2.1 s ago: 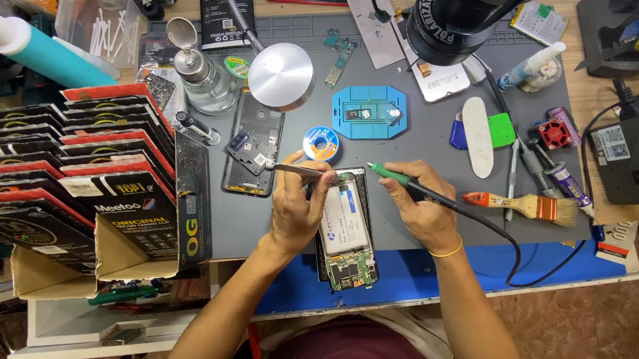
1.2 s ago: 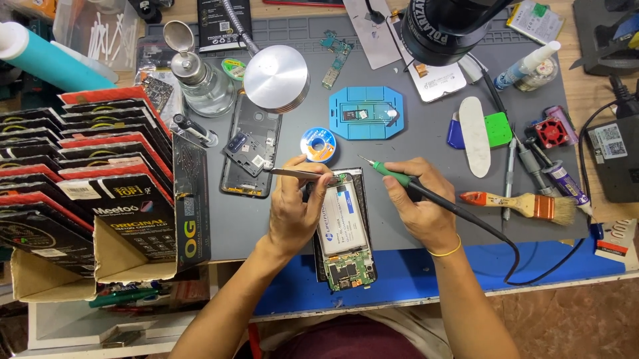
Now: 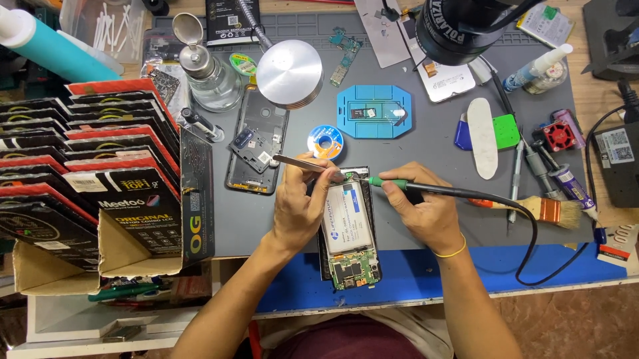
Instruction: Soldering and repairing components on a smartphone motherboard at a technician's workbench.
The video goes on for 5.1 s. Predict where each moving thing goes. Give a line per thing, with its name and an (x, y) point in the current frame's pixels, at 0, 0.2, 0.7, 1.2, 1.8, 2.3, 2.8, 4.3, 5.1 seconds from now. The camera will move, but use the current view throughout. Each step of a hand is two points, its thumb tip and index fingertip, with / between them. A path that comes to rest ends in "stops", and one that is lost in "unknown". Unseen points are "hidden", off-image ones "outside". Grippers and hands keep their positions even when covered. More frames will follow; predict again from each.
long metal tweezers: (308, 167) (311, 169) (315, 175) stops

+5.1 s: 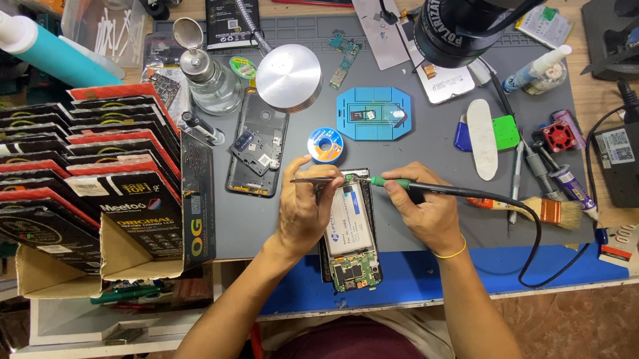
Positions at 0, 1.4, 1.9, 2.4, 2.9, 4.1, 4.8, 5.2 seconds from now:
soldering iron with green grip: (411, 184) (414, 185) (414, 184) (415, 184) (421, 186) outside hidden hidden
long metal tweezers: (318, 181) (311, 178) (310, 186) (291, 188) (284, 182) (310, 206) (395, 262) (420, 184)
left hand: (340, 179)/(332, 176) (334, 178)/(328, 170) (332, 182)/(327, 181) (319, 182)/(312, 175) (316, 179)/(306, 171) (338, 198)/(327, 190) (382, 243)/(379, 232) (329, 181)/(329, 172)
right hand: (386, 179)/(384, 176) (390, 177)/(388, 176) (391, 177)/(387, 176) (392, 177)/(388, 176) (395, 178)/(392, 177) outside (379, 229)/(369, 210) (382, 182)/(383, 178)

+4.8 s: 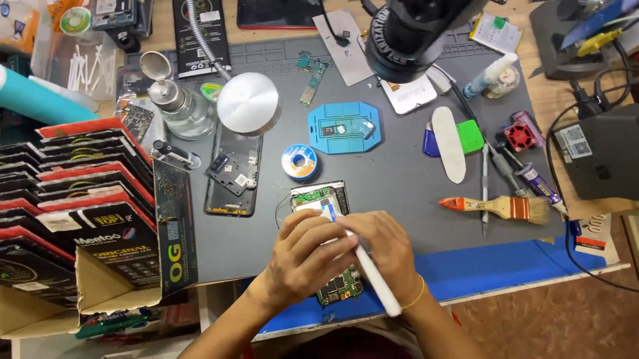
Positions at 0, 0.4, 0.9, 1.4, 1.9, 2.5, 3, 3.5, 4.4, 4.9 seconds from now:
long metal tweezers: (369, 269) (391, 191) (385, 184) (378, 200) (374, 215) (373, 218) (376, 211) (374, 210) (375, 207) (375, 205)
left hand: (357, 251)/(352, 241) (304, 195)/(303, 186) (310, 194)/(309, 190) (310, 194)/(308, 189) (310, 195)/(308, 190) (310, 196)/(308, 190) (310, 196)/(306, 190) (309, 195)/(306, 192) (307, 194)/(307, 192) (259, 200)/(284, 206)
right hand: (352, 238)/(343, 221) (355, 192)/(356, 188) (350, 185)/(353, 186) (341, 191)/(342, 191) (335, 198)/(337, 197) stops

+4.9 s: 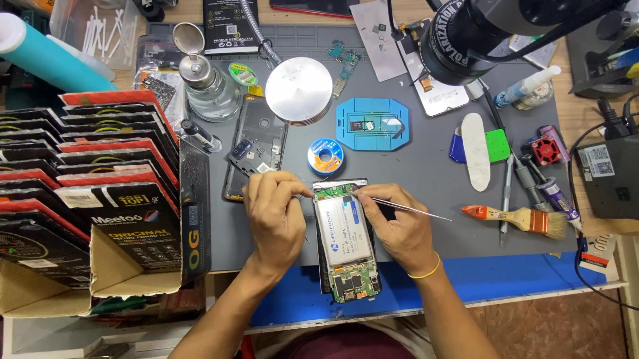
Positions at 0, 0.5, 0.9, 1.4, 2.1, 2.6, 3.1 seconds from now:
long metal tweezers: (403, 207) (409, 204) (405, 206) (406, 205) (419, 195) stops
left hand: (283, 192)/(309, 200) (312, 195)/(321, 199) (312, 198)/(323, 198) (327, 205)/(339, 194) stops

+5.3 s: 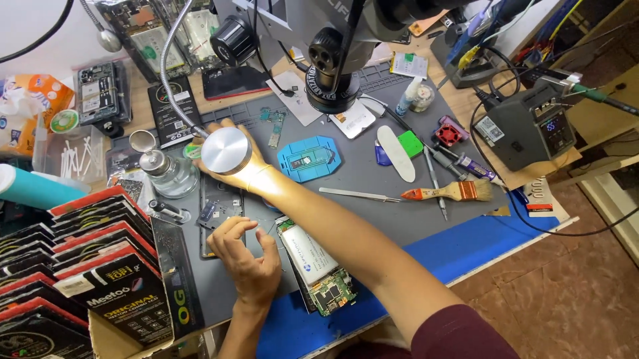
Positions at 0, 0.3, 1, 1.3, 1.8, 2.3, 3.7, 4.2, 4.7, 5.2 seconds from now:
round green desoldering wick spool: (192, 151) (193, 150) (283, 170) (279, 241) (254, 238) (266, 236) (357, 212) (357, 212) (357, 212) (360, 219)
blue-handled wire cutters: hidden hidden hidden hidden hidden hidden hidden (519, 208) (501, 217) (470, 238)
left hand: (256, 234)/(252, 227) (254, 234)/(251, 227) (265, 236)/(244, 228) (297, 237)/(279, 217) (266, 229)/(264, 222) (286, 225)/(282, 218) (256, 309)/(260, 297) (313, 272)/(316, 261) (350, 227)/(353, 215) (367, 225)/(363, 206)
right hand: (201, 156)/(204, 151) (197, 163)/(202, 152) (284, 165)/(283, 162) (292, 224)/(290, 218) (389, 193)/(385, 179) (381, 213)/(375, 205) (317, 256)/(310, 249) (507, 216)/(507, 206) (494, 228)/(495, 221) (475, 255)/(477, 249)

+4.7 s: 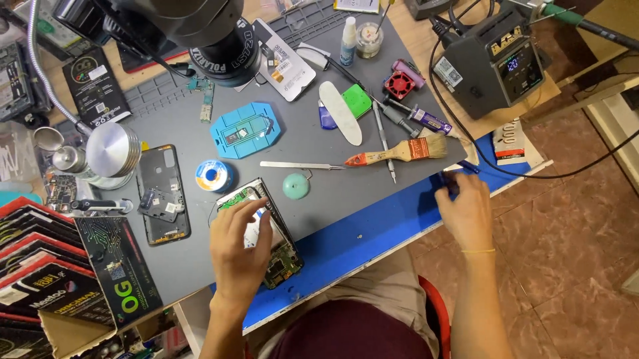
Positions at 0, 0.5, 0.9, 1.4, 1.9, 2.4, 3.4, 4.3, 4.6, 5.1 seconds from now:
round green desoldering wick spool: (296, 185) (299, 193) (261, 198) (238, 199) (244, 203) (243, 202) (243, 203) (257, 187) (268, 188) (286, 189)
blue-handled wire cutters: (454, 175) (421, 199) (406, 217) (325, 197) (292, 200) (294, 196) (296, 195) (310, 188) (322, 179) (353, 160)
left hand: (267, 213)/(267, 202) (303, 200)/(296, 182) (273, 195)/(276, 185) (242, 184)/(249, 184) (255, 187)/(262, 186) (256, 187)/(264, 188) (257, 185)/(265, 187) (279, 175)/(280, 173) (289, 164)/(291, 163) (282, 163)/(291, 166)
right hand: (446, 187)/(450, 178) (424, 216)/(429, 209) (408, 227)/(411, 223) (336, 199)/(328, 203) (278, 200)/(276, 195) (281, 196)/(281, 192) (279, 201)/(289, 185) (293, 196)/(309, 179) (309, 185)/(327, 172) (327, 168)/(334, 151)

